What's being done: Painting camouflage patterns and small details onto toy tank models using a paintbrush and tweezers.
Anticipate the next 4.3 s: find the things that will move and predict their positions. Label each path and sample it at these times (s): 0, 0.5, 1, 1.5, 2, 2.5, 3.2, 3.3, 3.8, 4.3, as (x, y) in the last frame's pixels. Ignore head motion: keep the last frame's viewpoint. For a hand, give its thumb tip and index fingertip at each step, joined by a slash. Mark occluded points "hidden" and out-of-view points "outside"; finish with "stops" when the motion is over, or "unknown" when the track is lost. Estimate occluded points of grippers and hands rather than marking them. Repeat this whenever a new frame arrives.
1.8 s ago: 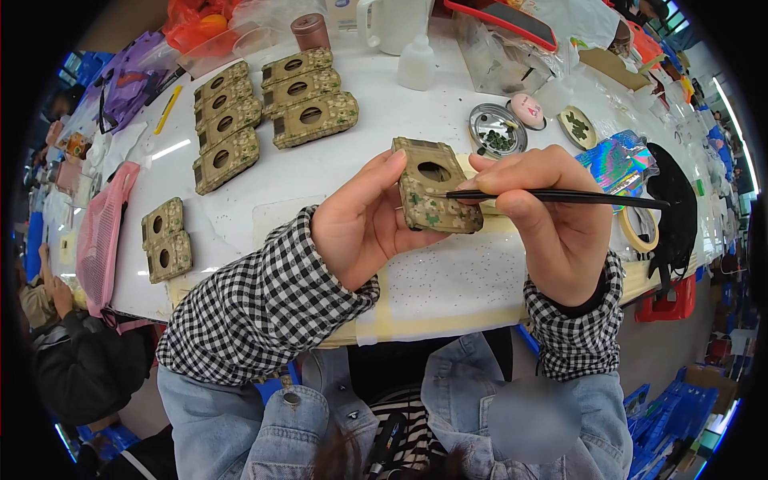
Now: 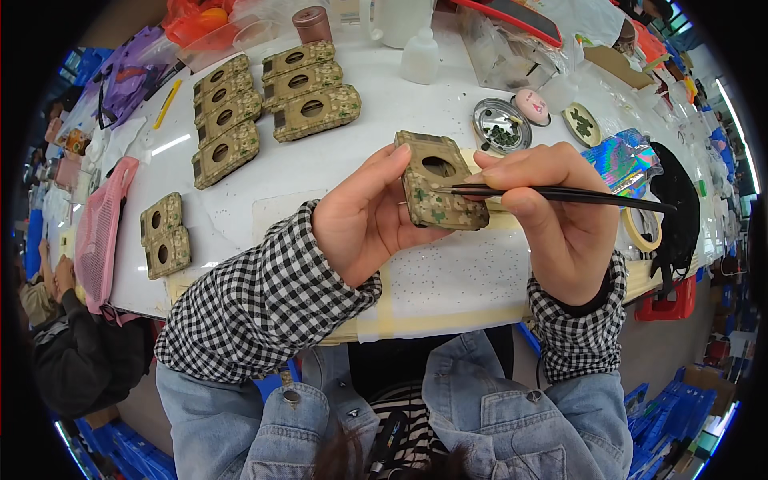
black tweezers: (564, 196) (564, 197) (564, 201) (591, 205) (597, 228) (582, 222) (609, 229) (626, 227) (564, 203) (558, 203)
thin needle applicator with pale yellow grip: hidden hidden hidden hidden hidden hidden (549, 174) (565, 174) (501, 178) (491, 178)
right hand: (496, 196)/(494, 180) (494, 198)/(493, 179) (493, 205)/(492, 182) (576, 215)/(550, 171) (573, 224)/(577, 162) (548, 193)/(554, 179) (563, 185)/(576, 167) (579, 183)/(588, 164) (516, 175)/(514, 161) (505, 180)/(505, 166)

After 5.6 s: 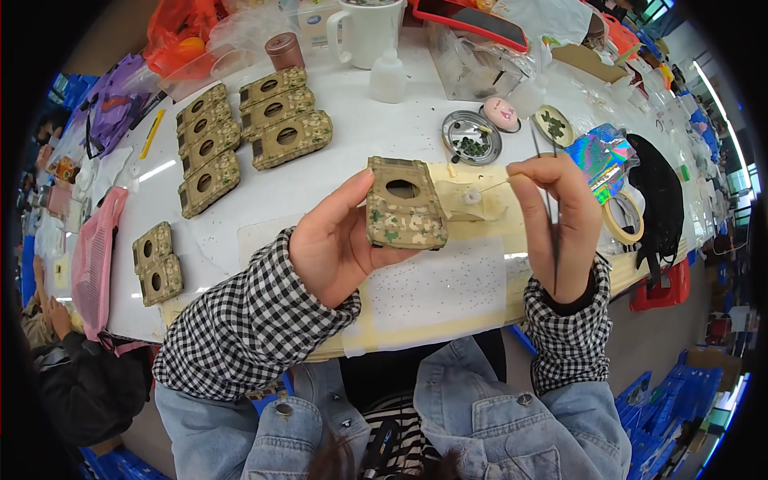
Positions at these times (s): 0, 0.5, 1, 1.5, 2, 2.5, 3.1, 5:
black tweezers: (552, 210) (517, 217) (553, 254) (546, 247) stops
right hand: (515, 179)/(521, 174) (486, 196)/(497, 177) (531, 257)/(523, 247) (522, 249)/(515, 248) (523, 249)/(516, 248) (531, 241)/(522, 245) (525, 246)/(517, 250) (529, 241)/(519, 247)

